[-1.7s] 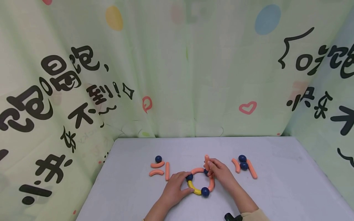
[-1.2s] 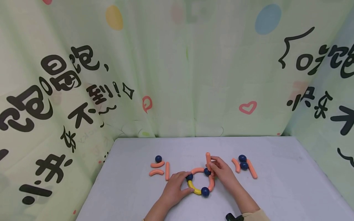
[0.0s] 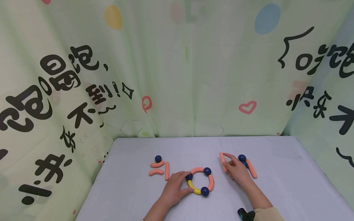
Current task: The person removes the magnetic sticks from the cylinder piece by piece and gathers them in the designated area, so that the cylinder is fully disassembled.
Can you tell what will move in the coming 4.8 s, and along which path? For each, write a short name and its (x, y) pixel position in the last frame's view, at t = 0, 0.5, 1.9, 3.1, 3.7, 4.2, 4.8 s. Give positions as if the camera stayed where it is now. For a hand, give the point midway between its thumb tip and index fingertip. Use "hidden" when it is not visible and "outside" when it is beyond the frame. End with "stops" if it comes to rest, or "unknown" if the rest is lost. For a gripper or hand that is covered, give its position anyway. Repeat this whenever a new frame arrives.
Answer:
right hand: (227, 156) (229, 157) (224, 163) (207, 188) (207, 188) (208, 187) (209, 183)

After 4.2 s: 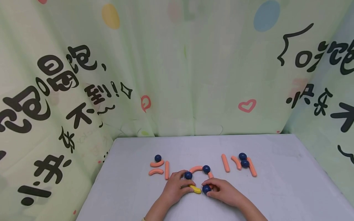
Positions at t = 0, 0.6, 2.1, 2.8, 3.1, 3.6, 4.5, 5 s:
curved yellow magnetic stick: (194, 188) (195, 189) (192, 190) (192, 189) (192, 189) (192, 189) (190, 193) (174, 187)
left hand: (200, 185) (200, 184) (199, 185) (198, 182) (197, 184) (198, 185) (194, 191) (178, 186)
right hand: (208, 186) (209, 182) (210, 176) (210, 169) stops

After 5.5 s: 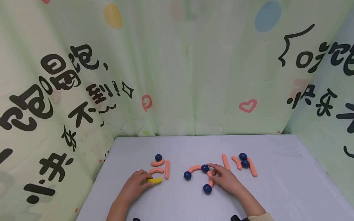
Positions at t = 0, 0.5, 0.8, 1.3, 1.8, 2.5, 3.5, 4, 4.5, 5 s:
dark blue magnetic ball: (188, 176) (188, 176) (188, 176) (188, 176) (188, 176) (187, 175) (187, 175) (187, 174) (169, 162) (145, 161)
left hand: (159, 180) (159, 180) (162, 176) (178, 175) (192, 173) (195, 173) (196, 174) (195, 172) (177, 161) (153, 159)

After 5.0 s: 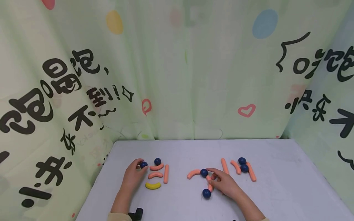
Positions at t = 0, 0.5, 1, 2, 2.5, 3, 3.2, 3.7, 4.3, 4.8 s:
left hand: (152, 162) (150, 166) (151, 166) (157, 161) (180, 164) (196, 169) (200, 169) (203, 171) stops

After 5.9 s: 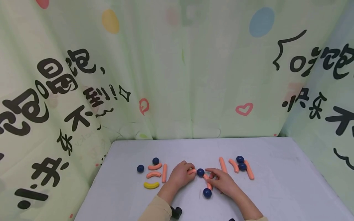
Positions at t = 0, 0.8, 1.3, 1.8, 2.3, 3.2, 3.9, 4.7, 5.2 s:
curved pink magnetic stick: (191, 172) (181, 173) (163, 175) (154, 178) stops
left hand: (199, 170) (188, 170) (172, 173) (164, 175) (163, 176) (165, 176) (184, 169) (205, 170) (208, 170)

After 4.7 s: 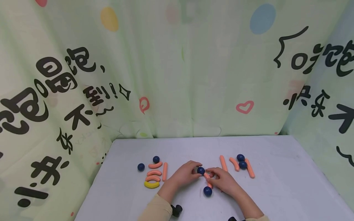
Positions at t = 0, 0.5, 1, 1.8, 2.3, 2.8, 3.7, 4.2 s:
dark blue magnetic ball: (201, 171) (201, 171) (201, 170) (194, 170) (175, 169) (152, 166) (143, 173) (142, 174)
left hand: (206, 169) (208, 169) (208, 169) (202, 168) (183, 167) (159, 163) (149, 171) (149, 171)

